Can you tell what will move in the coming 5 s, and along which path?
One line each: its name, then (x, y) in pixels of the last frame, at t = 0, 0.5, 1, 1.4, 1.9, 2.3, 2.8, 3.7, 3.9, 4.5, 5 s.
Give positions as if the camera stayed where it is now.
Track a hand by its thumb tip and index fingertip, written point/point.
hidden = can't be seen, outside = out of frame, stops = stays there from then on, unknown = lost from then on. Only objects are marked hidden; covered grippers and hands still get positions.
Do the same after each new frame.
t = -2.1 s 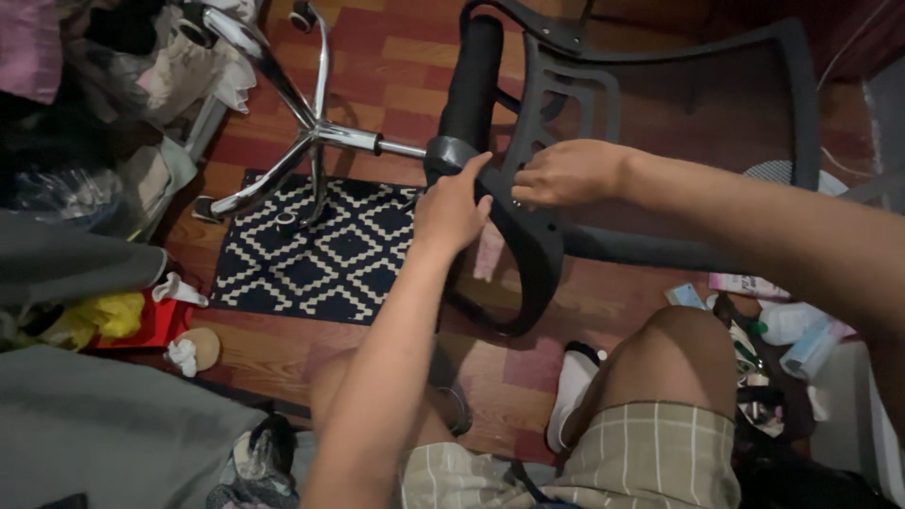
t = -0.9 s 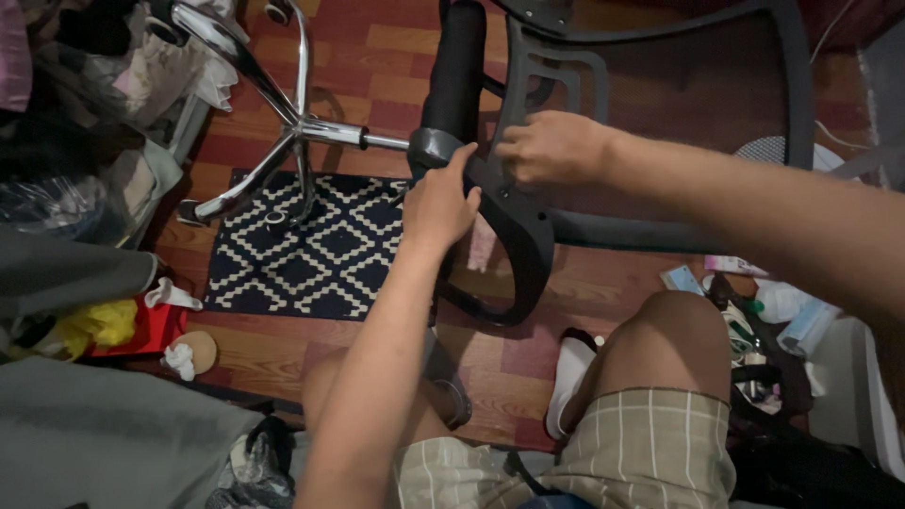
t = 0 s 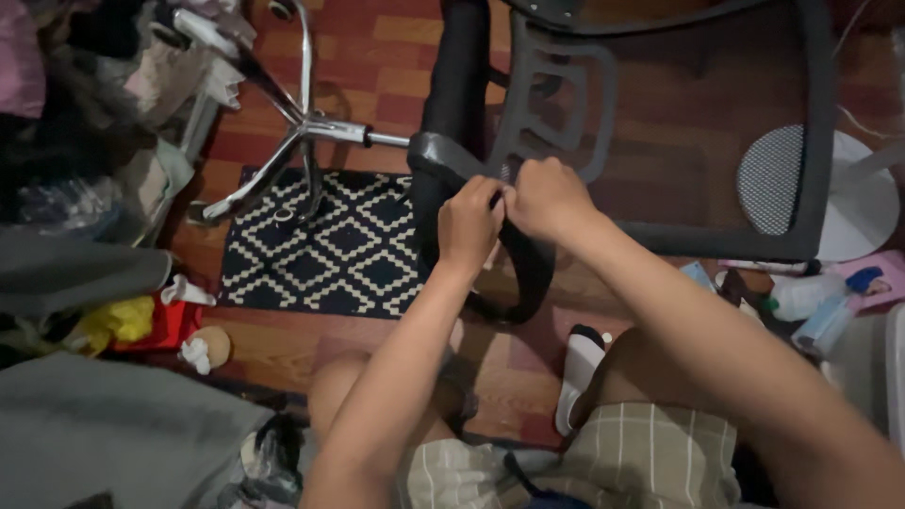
black mesh office chair: (512, 113) (513, 108) (509, 99) (504, 99) (505, 99) (492, 100) (497, 99) (502, 103) (502, 107) (508, 102) (510, 103)
small metal Allen key: (506, 188) (500, 198) (502, 196) (495, 193) (488, 189) (482, 186) (477, 182) (468, 175) (470, 174) (479, 173) (477, 167)
left hand: (503, 200)/(503, 191) (500, 204)/(500, 197) (510, 194)/(502, 198) (486, 186)/(481, 185) (488, 190)/(483, 192) (473, 178)/(468, 185) (465, 183)/(468, 174) (478, 164)/(482, 188) (475, 165)/(477, 187) (493, 159)/(501, 182) (493, 165)/(492, 188)
right hand: (506, 190)/(527, 195) (525, 197)/(510, 195) (514, 209)/(503, 188) (503, 190)/(492, 172) (501, 191)/(491, 175) (513, 167)/(503, 164) (487, 192)/(481, 181) (522, 162)/(510, 160) (510, 173)/(501, 165) (493, 182)/(490, 178) (498, 184)/(495, 173)

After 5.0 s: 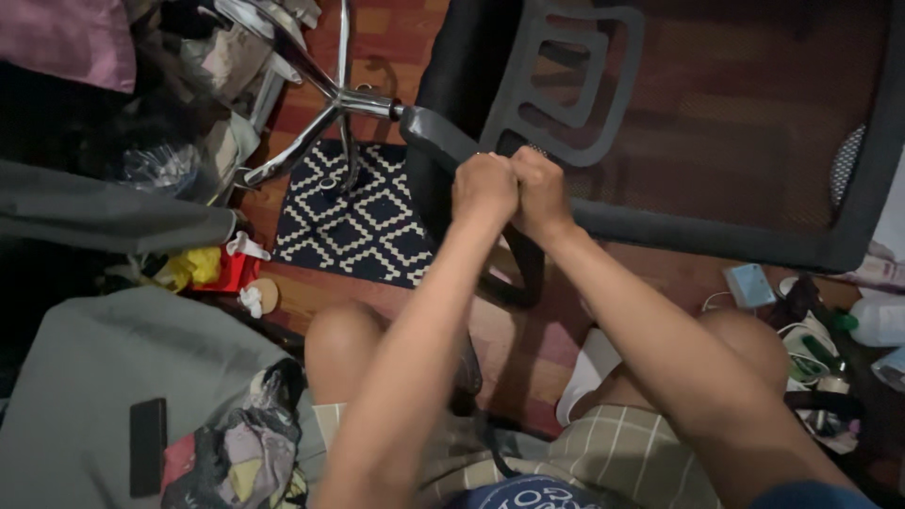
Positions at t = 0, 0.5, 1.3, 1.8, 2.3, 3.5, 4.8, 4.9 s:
black mesh office chair: (509, 95) (506, 93) (522, 95) (526, 101) (528, 97) (518, 100) (495, 96) (500, 94)
small metal Allen key: (484, 156) (493, 177) (505, 155) (508, 165) (505, 163) (519, 167) (521, 159) (519, 160)
left hand: (498, 155)/(499, 178) (491, 163)/(470, 166) (517, 163)/(508, 169) (517, 173)/(510, 165) (507, 186)/(504, 166) (489, 183)/(494, 166) (471, 172)/(487, 154) (472, 172)/(485, 155)
right hand: (499, 177)/(496, 166) (528, 171)/(505, 157) (524, 146)/(514, 145) (511, 152)/(515, 150) (511, 154)/(513, 153) (550, 169)/(510, 160) (520, 169)/(534, 153) (545, 166)/(554, 162)

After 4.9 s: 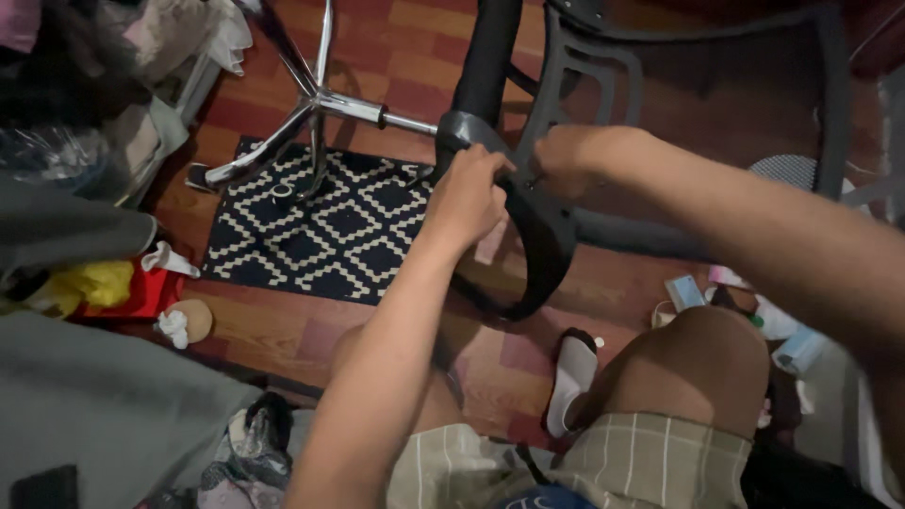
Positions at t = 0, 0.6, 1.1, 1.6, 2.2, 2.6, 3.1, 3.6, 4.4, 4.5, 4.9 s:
small metal Allen key: (527, 180) (521, 180) (543, 172) (539, 182) (521, 183) (526, 182) (533, 180) (543, 166) (517, 185) (518, 178) (528, 180)
small metal bolt: hidden hidden hidden (538, 193) (536, 191) (535, 190) (533, 188) (529, 186) (519, 184) (518, 184) hidden
left hand: (496, 189)/(509, 172) (503, 193)/(517, 179) (497, 188)/(513, 175) (499, 191)/(514, 173) (518, 183)/(513, 183) (511, 184)/(512, 180) (507, 184)/(511, 173) (509, 184)/(512, 174) (509, 186)/(514, 177) (511, 187)/(516, 179) (502, 184)/(516, 178)
right hand: (553, 187)/(559, 184) (532, 170)/(543, 202) (532, 172)/(549, 188) (552, 186)/(548, 185) (524, 183)/(523, 211) (522, 174)/(535, 190) (558, 187)/(563, 184) (531, 171)/(546, 185) (522, 173)/(544, 203) (521, 174)/(536, 191) (537, 179)/(558, 192)

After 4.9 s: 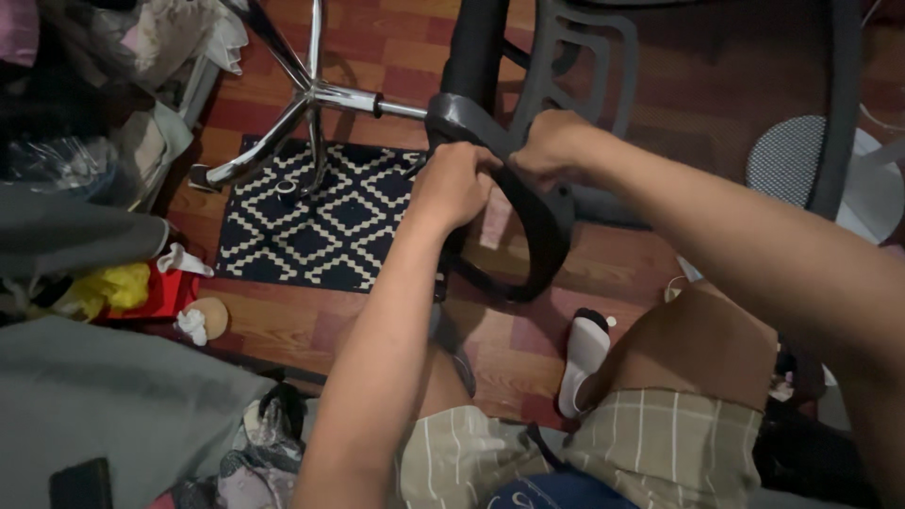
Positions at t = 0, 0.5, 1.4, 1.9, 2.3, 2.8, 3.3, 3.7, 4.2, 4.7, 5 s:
small metal Allen key: (512, 164) (524, 165) hidden hidden (529, 163) (524, 154) (521, 148) (518, 143) (522, 161) (518, 159) (529, 161)
left hand: (483, 168)/(497, 162) (488, 168)/(502, 151) (488, 170)/(501, 150) (495, 165)/(500, 167) (489, 164)/(500, 162) (489, 165)/(498, 158) (487, 167)/(498, 145) stops
right hand: (521, 162)/(544, 175) (540, 170)/(555, 146) (536, 155)/(538, 157) (510, 155)/(518, 183) (555, 159)/(566, 161) (521, 147)/(532, 168) (531, 160)/(516, 135) (521, 162)/(522, 156) (542, 160)/(546, 163) (515, 153)/(518, 165) (546, 171)/(556, 159)

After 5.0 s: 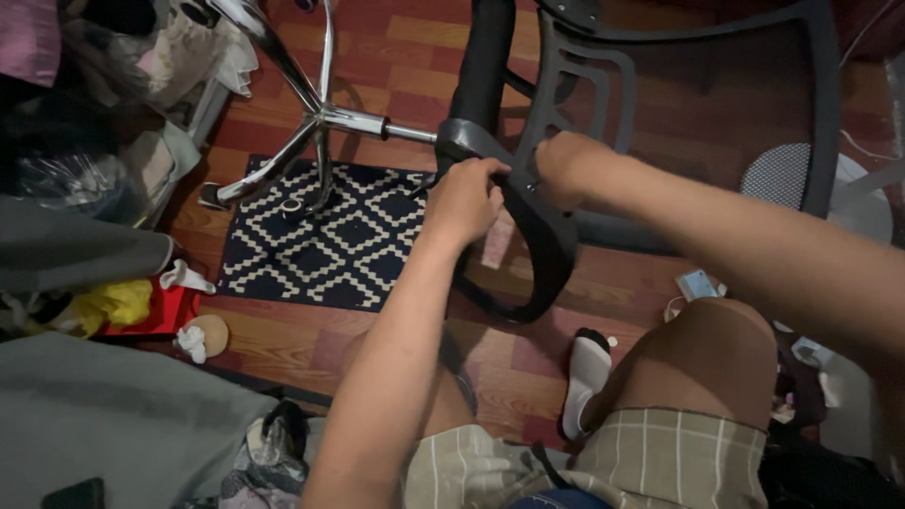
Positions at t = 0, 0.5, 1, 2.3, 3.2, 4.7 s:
black mesh office chair: (539, 116) (537, 112) (535, 106) (535, 106) (536, 109) (518, 131)
small metal Allen key: (533, 181) (531, 171) (548, 154) hidden hidden hidden
left hand: (496, 187)/(504, 167) (495, 186)/(506, 166) (495, 188)/(506, 168) (496, 188)/(506, 164) (493, 192)/(501, 168) (511, 197)/(506, 214)
right hand: (550, 190)/(559, 179) (547, 165)/(532, 156) (537, 162)/(561, 180) (550, 176)/(554, 169) (538, 174)/(531, 164) (554, 178)/(542, 187)

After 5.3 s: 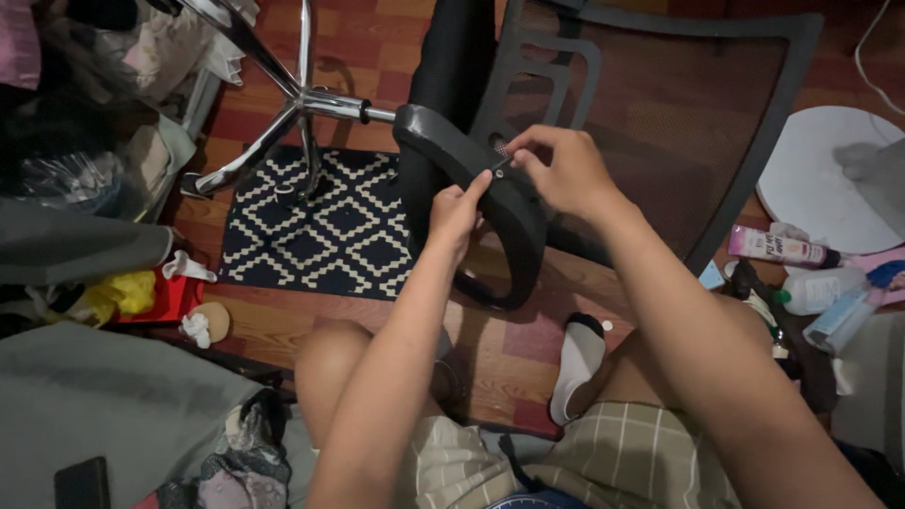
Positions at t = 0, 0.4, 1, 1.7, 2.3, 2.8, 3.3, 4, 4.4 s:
black mesh office chair: (491, 107) (486, 111) (483, 116) (480, 126) (482, 118) stops
small metal Allen key: (503, 161) (506, 168) (511, 202) (505, 194) (424, 242) (398, 247) hidden hidden (409, 206)
small metal bolt: (499, 174) (494, 175) (498, 185) (492, 171) (414, 213) (378, 211) (378, 217) (396, 212) (398, 210)
left hand: (487, 174)/(487, 197) (483, 178)/(484, 193) (490, 187)/(482, 190) (459, 209)/(446, 212) (386, 226)/(386, 224) (352, 226)/(350, 218) (351, 232)/(349, 225) (380, 222)/(378, 223) (378, 224)/(379, 216)
right hand: (519, 152)/(512, 148) (525, 158)/(516, 154) (513, 178)/(513, 181) (496, 168)/(497, 176) (412, 207)/(411, 225) (390, 214)/(382, 220) (368, 222)/(376, 219) (395, 218)/(397, 214) (393, 216)/(391, 210)

